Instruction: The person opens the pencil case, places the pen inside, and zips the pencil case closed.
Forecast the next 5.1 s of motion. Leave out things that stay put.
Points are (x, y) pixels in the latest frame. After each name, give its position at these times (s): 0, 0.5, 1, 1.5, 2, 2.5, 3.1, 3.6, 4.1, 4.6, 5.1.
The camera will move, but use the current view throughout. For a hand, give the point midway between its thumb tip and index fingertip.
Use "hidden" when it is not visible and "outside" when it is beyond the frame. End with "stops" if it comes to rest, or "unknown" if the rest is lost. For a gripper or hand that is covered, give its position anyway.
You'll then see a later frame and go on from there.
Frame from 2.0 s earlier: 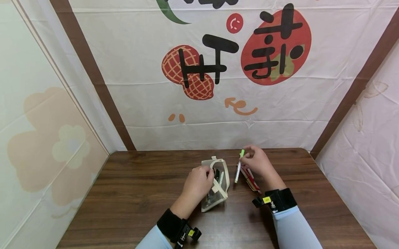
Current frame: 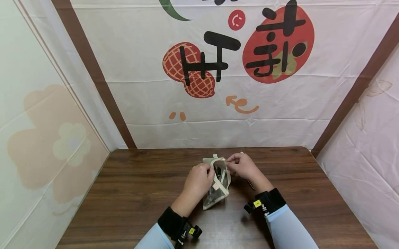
white pen: (247, 163) (247, 163) (247, 164) (255, 168) (255, 167) (250, 161) (226, 167) (218, 175) hidden hidden hidden
right hand: (219, 163) (236, 163) (241, 165) (246, 167) (244, 162) (242, 151) (222, 156) (211, 167) (212, 175) (218, 170) (236, 164)

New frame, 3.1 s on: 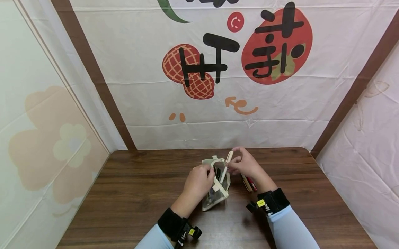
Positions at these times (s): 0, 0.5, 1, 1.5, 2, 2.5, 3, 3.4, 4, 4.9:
white pen: (226, 167) (218, 176) hidden hidden hidden hidden hidden hidden hidden hidden
dark red pen with silver tip: (253, 183) (253, 183) (253, 183) (253, 183) (253, 183) (252, 178) (254, 175) (255, 173) (239, 168) (217, 178)
right hand: (221, 157) (211, 168) (211, 175) (218, 171) (235, 165) (241, 170) (241, 168) (241, 159) (229, 155) (209, 170)

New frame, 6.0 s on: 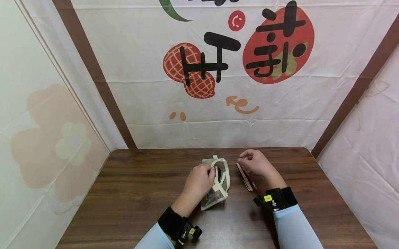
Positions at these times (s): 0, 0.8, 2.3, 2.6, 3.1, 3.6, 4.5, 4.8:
red and white pen: (249, 178) (249, 177) (246, 166) (235, 166) (222, 173) (218, 177) hidden hidden
right hand: (230, 159) (236, 167) (236, 153) (229, 153) (216, 162) (212, 169) (225, 163) (229, 165)

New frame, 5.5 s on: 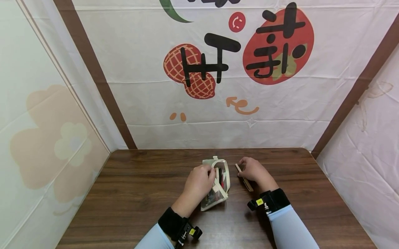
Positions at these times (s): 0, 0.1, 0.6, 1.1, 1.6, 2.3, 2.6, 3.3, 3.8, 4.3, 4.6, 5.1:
translucent mesh pencil case: (216, 184) (216, 184) (216, 184) (216, 184) (215, 184) (215, 184) (216, 184) (217, 183) (218, 180) (220, 180) (220, 179) (217, 174)
beige pen: (244, 177) (244, 177) (244, 176) (234, 169) (220, 174) (220, 177) hidden hidden hidden hidden hidden hidden
left hand: (205, 173) (205, 173) (205, 173) (205, 173) (205, 172) (204, 173) (203, 172) (203, 171) (202, 169) (209, 177) (213, 193) (208, 190)
right hand: (230, 170) (231, 170) (231, 166) (227, 157) (216, 164) (219, 171) (222, 173) (221, 170) (219, 166) stops

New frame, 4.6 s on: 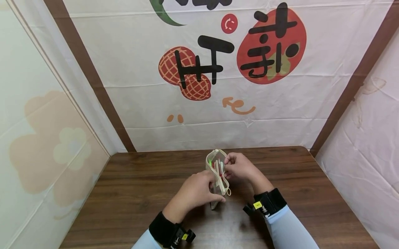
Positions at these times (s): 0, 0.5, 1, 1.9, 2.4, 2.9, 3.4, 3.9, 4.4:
translucent mesh pencil case: (218, 179) (214, 174) (213, 171) (213, 172) (211, 172) (211, 171) (211, 171) (212, 171) hidden
left hand: (211, 193) (205, 190) (203, 180) (203, 182) (201, 185) (205, 191) (208, 196) (211, 200) unknown
right hand: (217, 166) (215, 165) (213, 167) (208, 170) (207, 163) (207, 158) (204, 150) (206, 143) unknown

